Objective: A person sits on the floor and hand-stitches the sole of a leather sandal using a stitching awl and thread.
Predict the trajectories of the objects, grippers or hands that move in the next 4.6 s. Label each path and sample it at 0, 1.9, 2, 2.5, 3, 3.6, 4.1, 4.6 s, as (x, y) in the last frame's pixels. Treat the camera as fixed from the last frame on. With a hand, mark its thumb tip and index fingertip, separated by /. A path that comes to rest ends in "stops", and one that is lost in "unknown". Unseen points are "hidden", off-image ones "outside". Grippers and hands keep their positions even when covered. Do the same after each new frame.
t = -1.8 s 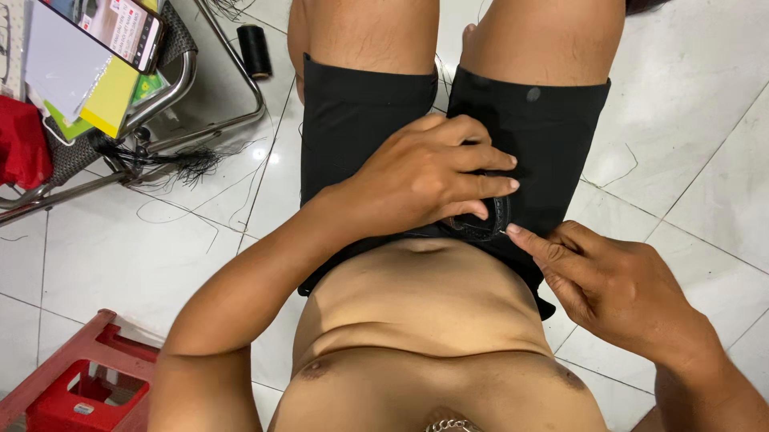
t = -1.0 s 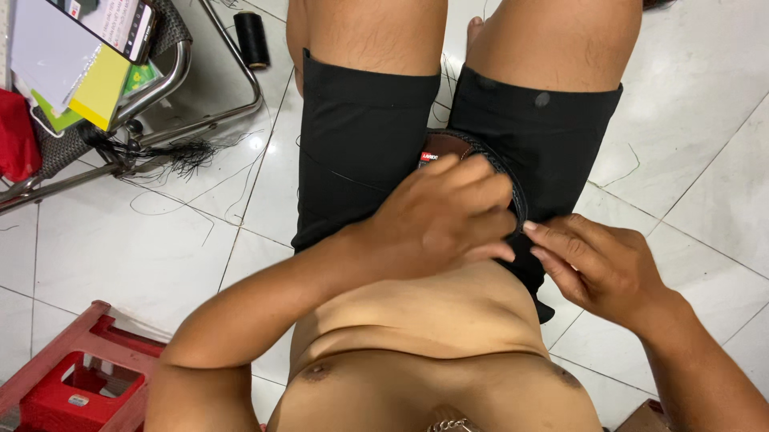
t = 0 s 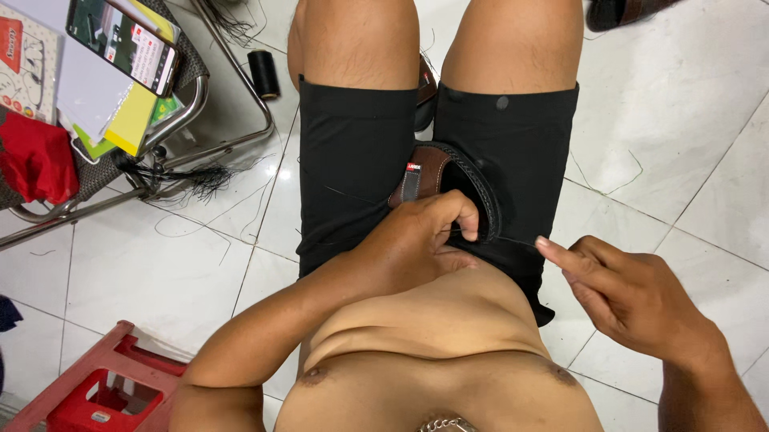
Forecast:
brown and black leather sandal: (451, 182) (448, 195) (448, 195) (446, 184) (444, 182) (458, 193) (478, 222) (450, 182)
wooden-handled stitching awl: (571, 254) hidden (719, 239) (539, 265) (554, 295) (539, 239) (553, 243) (539, 233)
black stitching thread: (511, 240) (585, 220) (598, 229) (490, 248) (497, 276) (459, 226) (459, 226) (490, 225)
left hand: (475, 272)/(467, 243) (335, 200)/(326, 180) (397, 233)/(388, 190) (466, 249)/(470, 224) (478, 294)/(475, 268) (436, 199)/(436, 168) (505, 219)/(509, 196) (475, 224)/(464, 242)
right hand: (580, 279)/(546, 247) (734, 216)/(733, 222) (688, 209)/(711, 193) (503, 265)/(499, 257) (546, 306)/(512, 262) (554, 259)/(507, 232) (558, 256)/(515, 231) (530, 252)/(519, 227)

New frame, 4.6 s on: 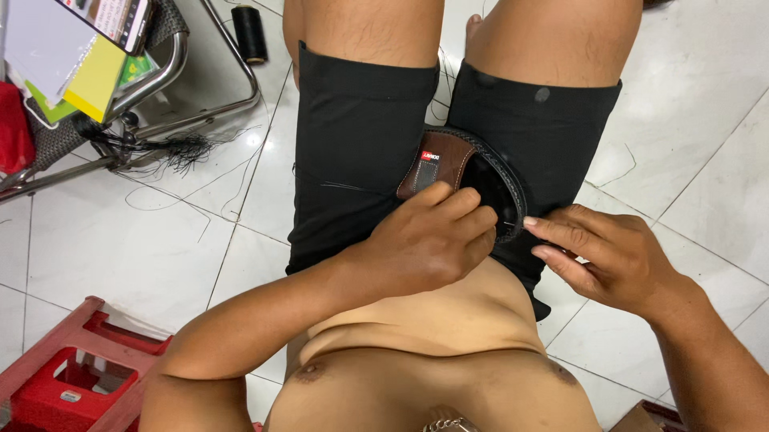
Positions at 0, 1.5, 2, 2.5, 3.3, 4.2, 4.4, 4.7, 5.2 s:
brown and black leather sandal: (463, 175) (454, 183) (477, 194) (454, 185) (470, 184) (445, 161) (521, 157) (481, 169) (566, 168)
wooden-handled stitching awl: (550, 234) (582, 275) (571, 263) outside (556, 261) (560, 219) (561, 211) (562, 200) (753, 230)
black stitching thread: (505, 226) (516, 251) (471, 235) (595, 236) (477, 239) hidden hidden hidden hidden
left hand: (489, 224)/(475, 242) (462, 253)/(473, 241) (457, 269)/(457, 268) (481, 253)/(471, 236) (478, 283)/(484, 272) (487, 137)/(475, 128) (492, 212)/(488, 192) (465, 216)/(470, 190) (456, 234)/(441, 123)
right hand: (538, 252)/(531, 226) (539, 284)/(565, 267) (517, 264)/(526, 265) outside (518, 250)/(517, 246) (482, 219)/(482, 206) (538, 214)/(531, 191) (528, 192)/(535, 172) (686, 195)/(741, 154)

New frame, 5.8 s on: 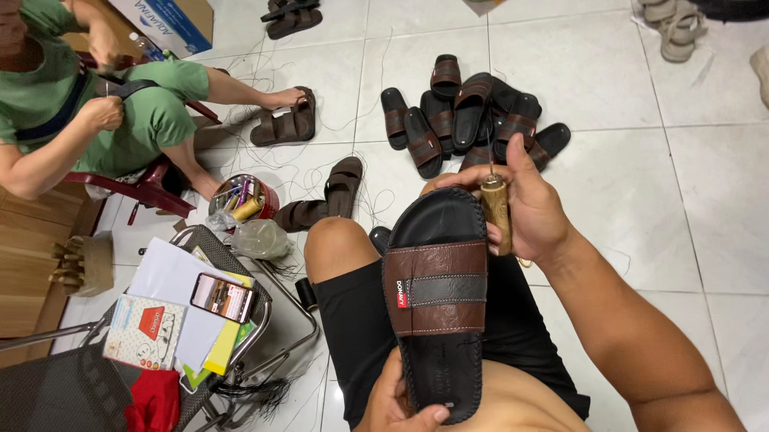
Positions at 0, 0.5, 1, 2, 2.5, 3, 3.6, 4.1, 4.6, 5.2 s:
brown and black leather sandal: (437, 300) (454, 315) (380, 174) (369, 138) (375, 148) stops
wooden-handled stitching awl: (496, 210) (501, 214) (418, 89) (401, 79) (403, 72) (415, 61) (412, 62) stops
left hand: (444, 412)/(424, 339) (471, 425)/(447, 353) (397, 259)/(392, 221) (385, 192)/(381, 170) (392, 205)/(389, 186) stops
right hand: (517, 142)/(437, 196) (520, 143)/(440, 200) (391, 75)/(390, 91) (383, 70)/(378, 70) (374, 75)/(377, 72) (391, 59)/(401, 80) (387, 63)/(395, 79) stops

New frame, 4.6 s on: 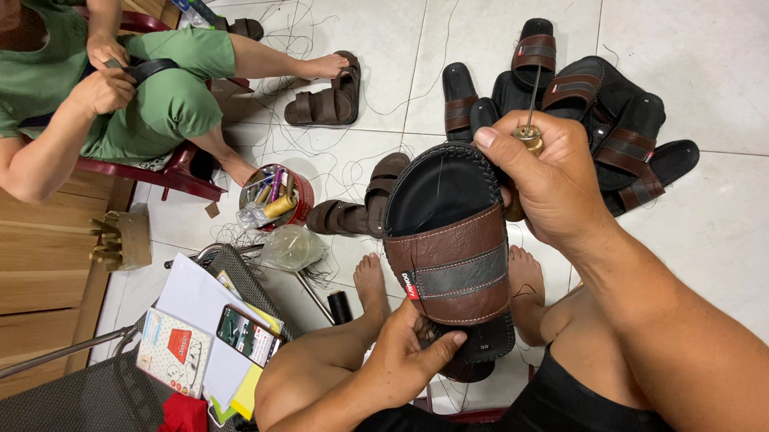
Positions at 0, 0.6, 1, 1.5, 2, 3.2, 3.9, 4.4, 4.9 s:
brown and black leather sandal: (449, 258) (452, 257) (458, 262) (454, 263) (456, 248) (330, 265) (331, 270) stops
wooden-handled stitching awl: (526, 142) (523, 139) (522, 139) (522, 141) (545, 158) (485, 283) (457, 323) stops
left hand: (463, 339)/(460, 304) (464, 344)/(460, 305) (468, 367)/(467, 313) (452, 355)/(454, 314) (434, 299)/(441, 276) (141, 278)/(191, 195) (174, 257)/(235, 191) (182, 250)/(238, 196) (191, 243)/(244, 192)
right hand: (481, 136)/(491, 163) (481, 134)/(492, 160) (480, 135)/(495, 163) (479, 133)/(493, 161) (504, 129)/(516, 148) (465, 318)/(482, 319) (431, 335)/(444, 338) (423, 337)/(427, 330) (421, 336)/(430, 329)

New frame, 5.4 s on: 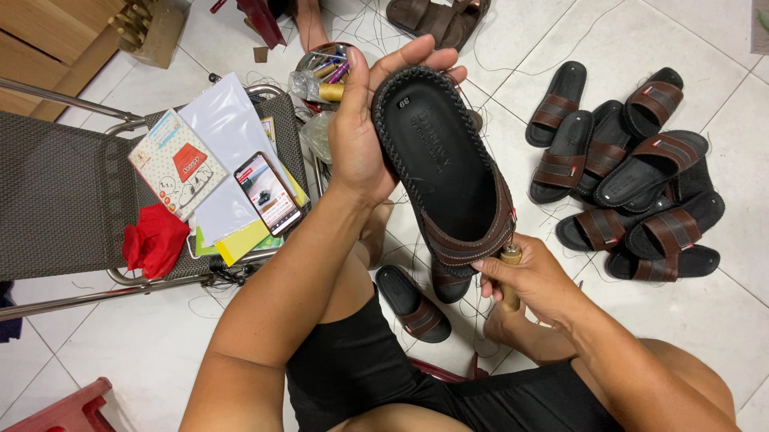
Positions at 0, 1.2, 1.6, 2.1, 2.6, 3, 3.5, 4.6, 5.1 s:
brown and black leather sandal: (442, 170) (462, 395) (464, 397) (465, 389) (470, 388) outside outside outside outside
wooden-handled stitching awl: (509, 274) outside outside outside outside outside outside outside outside
black stitching thread: hidden (483, 418) (407, 425) outside outside stops
left hand: (353, 57)/(430, 48) (441, 426)/(436, 423) outside outside (313, 308)/(305, 290) outside/(522, 425) outside/(521, 422) outside/(515, 415) (526, 417)/(507, 416)
right hand: (476, 269)/(480, 267) outside/(519, 429) outside (496, 427)/(500, 380) outside outside outside outside outside

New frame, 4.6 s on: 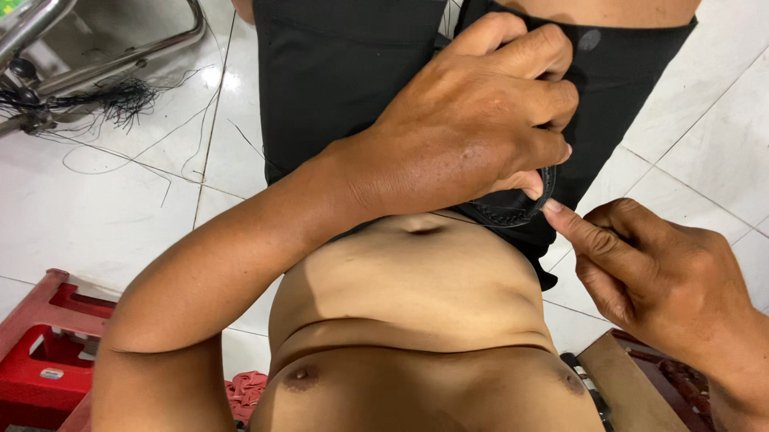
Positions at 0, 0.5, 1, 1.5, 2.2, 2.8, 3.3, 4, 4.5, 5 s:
brown and black leather sandal: (511, 204) (504, 209) (472, 128) (471, 126) (464, 125) (467, 143) (453, 141) (471, 146) (476, 144) (455, 146)
wooden-handled stitching awl: (595, 230) (579, 224) (584, 220) (574, 233) (594, 277) (603, 308) (590, 284) (573, 256) (550, 254) (507, 235)
black stitching thread: (457, 220) (457, 220) (503, 216) (510, 219) (547, 245) (500, 257) (654, 270) (513, 243) (503, 241) (467, 215)
left hand: (542, 199)/(543, 156) (559, 154)/(531, 162) (486, 226)/(468, 249) (507, 241)/(492, 223) (509, 246)/(504, 218) (464, 262)/(451, 265) (471, 244)/(462, 250) (485, 302)/(486, 302) (494, 242)/(491, 221) (461, 206)/(430, 217)
right hand: (596, 243)/(555, 211) (569, 231)/(547, 215) (565, 226)/(553, 216) (556, 239)/(541, 223) (610, 303)/(565, 283) (535, 289)/(548, 287) unknown

